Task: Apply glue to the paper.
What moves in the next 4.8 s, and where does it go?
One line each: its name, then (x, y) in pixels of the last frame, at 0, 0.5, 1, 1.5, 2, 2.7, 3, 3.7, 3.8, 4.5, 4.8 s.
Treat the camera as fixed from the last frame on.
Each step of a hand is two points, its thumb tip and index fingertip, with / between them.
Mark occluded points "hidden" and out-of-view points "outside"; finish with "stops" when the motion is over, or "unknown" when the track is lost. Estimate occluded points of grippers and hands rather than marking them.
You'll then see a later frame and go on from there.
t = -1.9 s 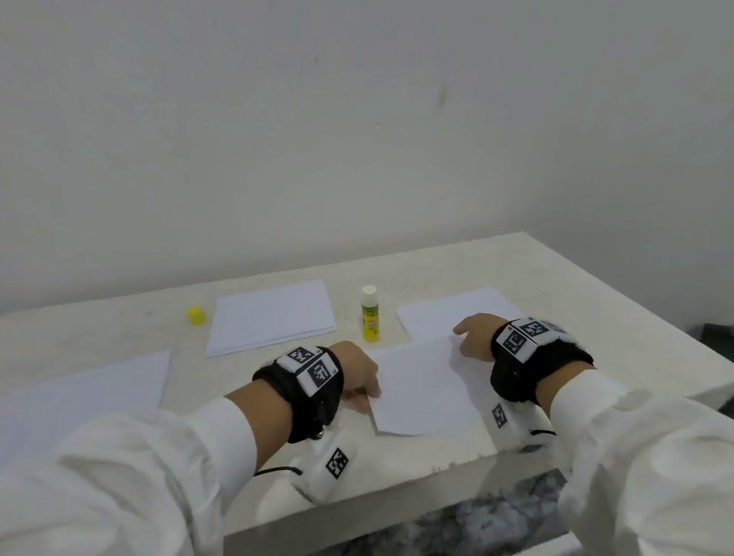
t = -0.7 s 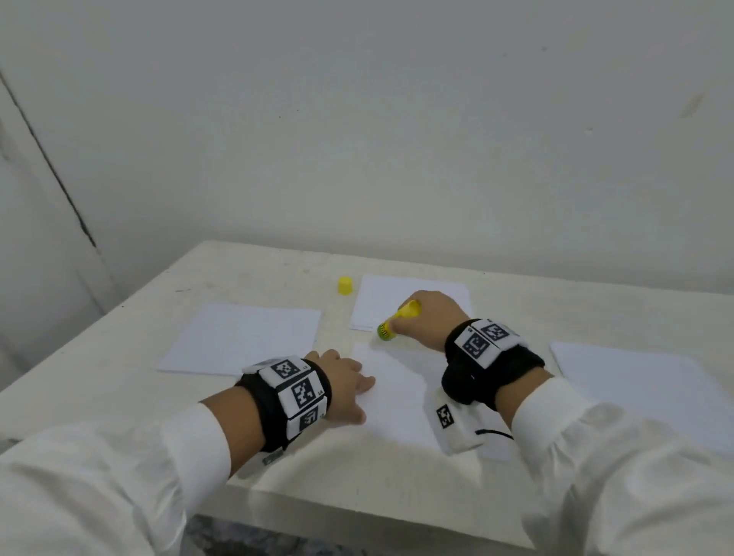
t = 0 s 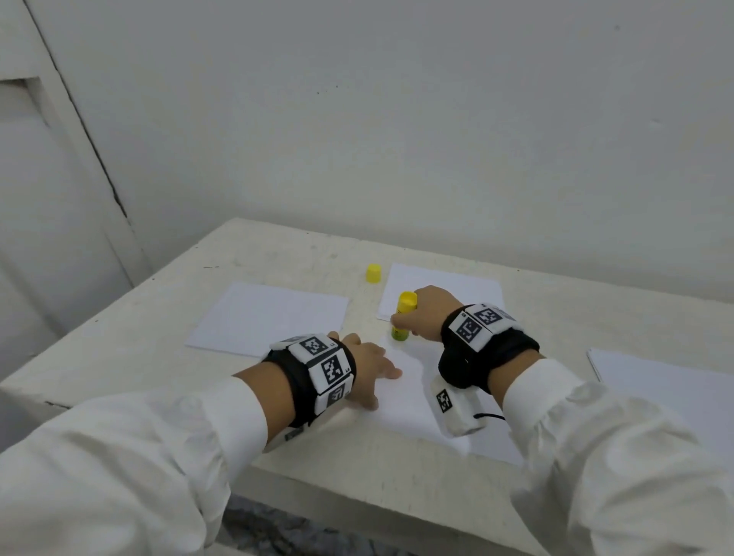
yellow glue stick: (404, 316) (513, 342) (415, 325) (384, 369) (513, 410) (528, 347) (528, 349) (589, 415) (598, 394) (578, 363) (576, 361)
white paper sheet: (415, 392) (455, 400) (420, 389) (421, 410) (450, 399) (476, 401) (498, 414) (502, 410) (505, 410) (495, 407) (479, 380)
left hand: (378, 403)/(399, 366) (379, 402)/(398, 354) (373, 415)/(388, 329) (366, 421)/(384, 327) (359, 420)/(413, 352) (437, 400)/(456, 346) (487, 424)/(485, 371) (488, 424)/(483, 366) (486, 423)/(479, 368) (462, 410)/(471, 383) (448, 380)/(454, 385)
right hand: (394, 319)/(414, 322) (500, 344)/(519, 349) (402, 330)/(424, 342) (377, 378)/(397, 383) (501, 421)/(522, 430) (517, 351)/(531, 362) (515, 354)/(536, 362) (576, 429)/(573, 419) (600, 410)/(594, 387) (564, 378)/(575, 365) (556, 403)/(585, 403)

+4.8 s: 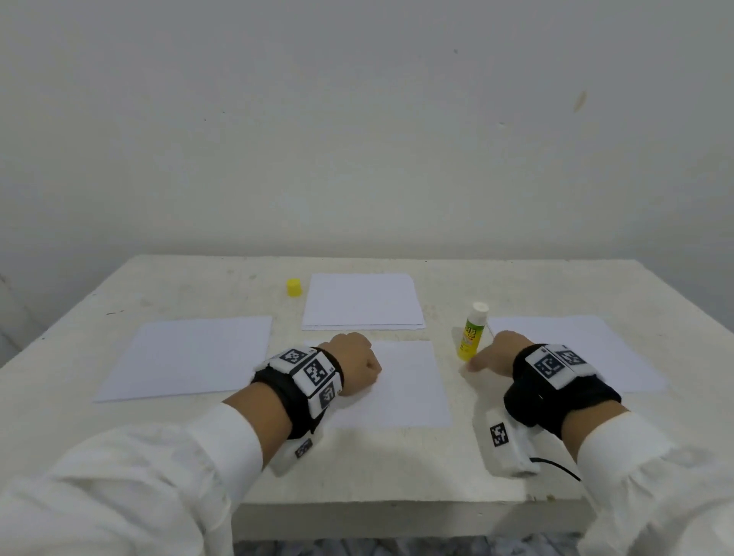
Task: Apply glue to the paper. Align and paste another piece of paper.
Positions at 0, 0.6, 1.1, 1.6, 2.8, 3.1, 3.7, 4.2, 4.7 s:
white paper sheet: (189, 355) (208, 355) (205, 355) (250, 308) (371, 375) stops
left hand: (371, 371)/(378, 375) (153, 373)/(140, 349) (154, 375)/(136, 363) (186, 337)/(184, 330) (304, 407)/(310, 394) stops
right hand: (462, 369)/(485, 364) (226, 369)/(262, 347) (224, 380)/(255, 340) (283, 322)/(289, 320) (423, 400)/(435, 390) (423, 399)/(435, 391) (438, 406)/(443, 390) stops

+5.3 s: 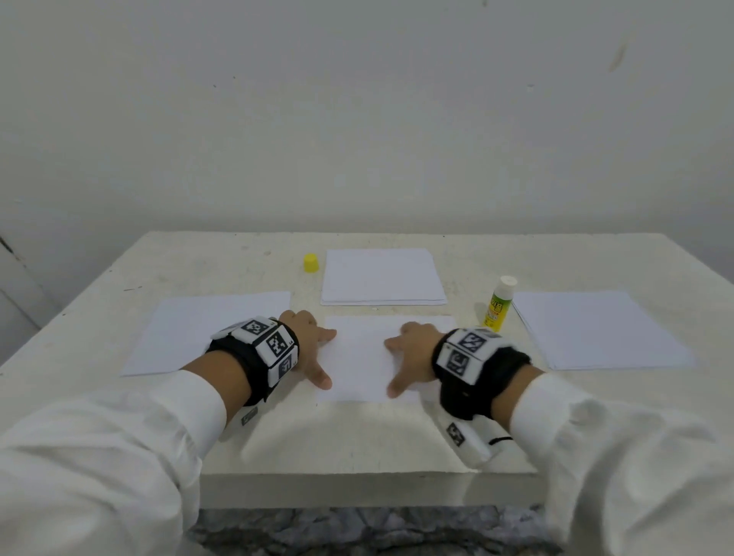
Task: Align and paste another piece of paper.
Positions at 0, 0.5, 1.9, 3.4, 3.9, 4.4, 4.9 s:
white paper sheet: (369, 358) (374, 357) (376, 345) (390, 353) (373, 306) (381, 266) (380, 272)
left hand: (330, 384)/(333, 327) (331, 385)/(328, 321) (329, 400)/(332, 318) (359, 345)/(332, 294) (306, 310)/(321, 291) (348, 287)/(337, 258) (350, 306)/(335, 268)
right hand: (384, 392)/(387, 344) (415, 392)/(415, 314) (374, 394)/(336, 363) (459, 402)/(432, 322) (418, 337)/(423, 322) (410, 286)/(427, 274) (409, 305)/(422, 299)

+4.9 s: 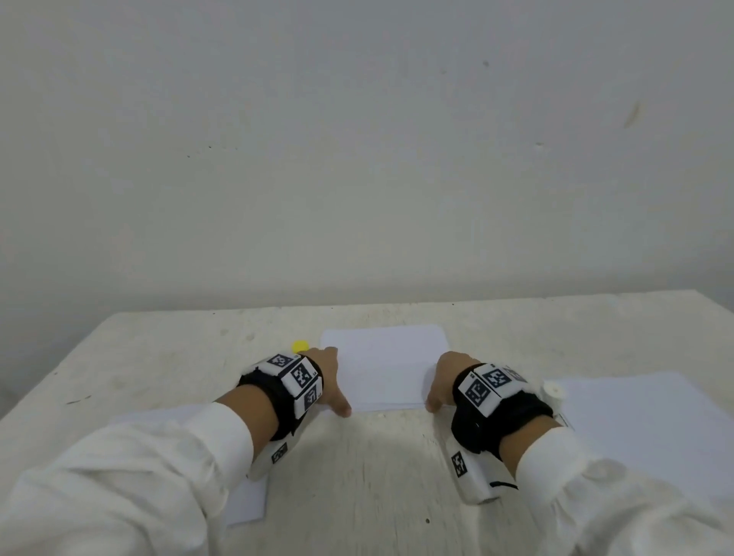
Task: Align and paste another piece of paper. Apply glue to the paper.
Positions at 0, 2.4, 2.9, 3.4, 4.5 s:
yellow glue stick: (553, 395) (553, 395) (553, 395) (536, 398) (338, 431)
white paper sheet: (654, 426) (689, 439) (570, 531) (434, 510) (379, 514)
left hand: (350, 410)/(330, 356) (672, 453)/(642, 402) (516, 547)/(510, 510) (358, 533)/(366, 479) outside/(343, 484)

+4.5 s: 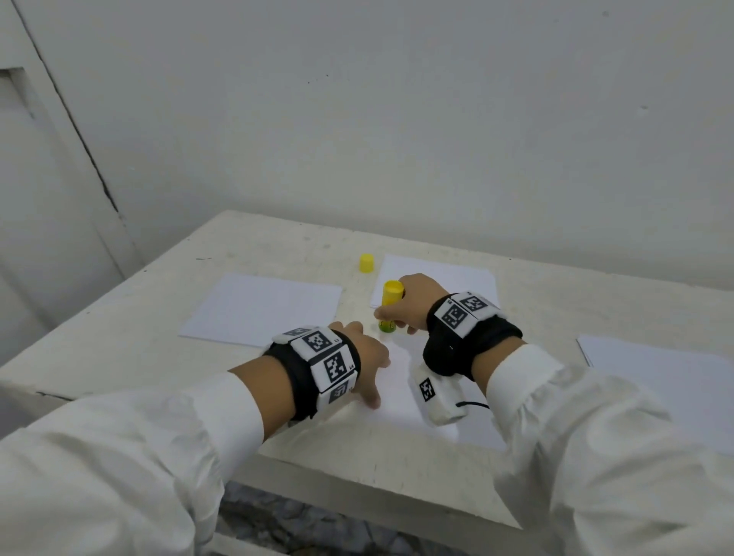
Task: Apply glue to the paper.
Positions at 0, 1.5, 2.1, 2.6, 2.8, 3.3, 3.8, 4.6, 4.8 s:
yellow glue stick: (391, 306) (388, 337) (458, 393) (541, 349) (524, 341) (527, 346) (552, 409) (548, 355) (577, 337)
white paper sheet: (407, 384) (403, 402) (432, 406) (479, 413) (483, 407) (525, 423) (525, 432) (548, 422) (552, 426)
left hand: (382, 401)/(383, 356) (363, 420)/(381, 343) (364, 417)/(384, 333) (369, 416)/(386, 336) (371, 416)/(395, 325) (486, 415)/(480, 361) (491, 409)/(485, 354) (475, 418)/(482, 368) (473, 418)/(482, 369)
right hand: (375, 312)/(391, 311) (365, 339)/(396, 341) (432, 398)/(465, 399) (516, 347)/(547, 361) (502, 340)/(529, 351) (504, 344)/(534, 353) (525, 410)/(556, 418) (566, 347)/(570, 334) (582, 333)/(573, 335)

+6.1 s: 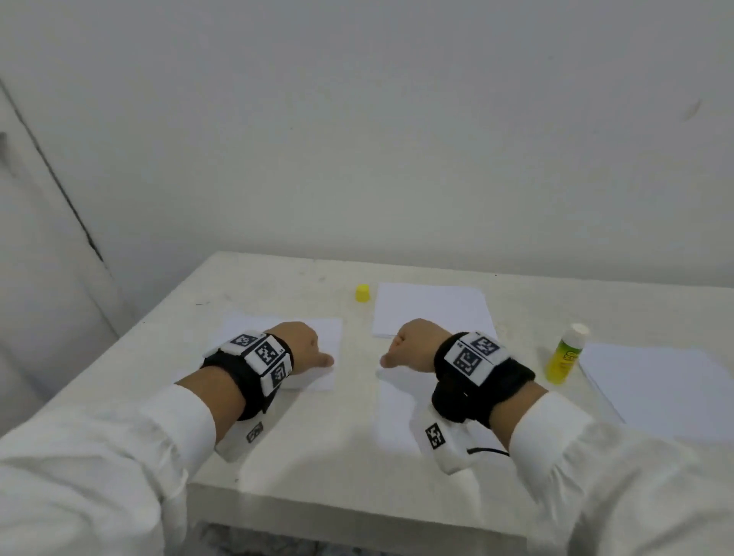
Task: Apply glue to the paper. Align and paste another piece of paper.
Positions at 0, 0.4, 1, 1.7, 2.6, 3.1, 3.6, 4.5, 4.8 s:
white paper sheet: (287, 338) (261, 348) (257, 336) (457, 398) (459, 415) (457, 415) (457, 415) (469, 417) (472, 417)
left hand: (334, 356)/(305, 357) (232, 371)/(232, 348) (238, 348)/(237, 332) (391, 417)/(398, 396) (384, 430)/(392, 414) (389, 426)/(395, 412) (389, 431)/(396, 416) stops
right hand: (381, 361)/(408, 358) (301, 370)/(338, 323) (312, 340)/(324, 338) (507, 414)/(521, 413) (520, 432)/(527, 422) (518, 434)/(523, 424) (521, 435)/(522, 424) (533, 436)/(545, 433) (534, 442)/(546, 436)

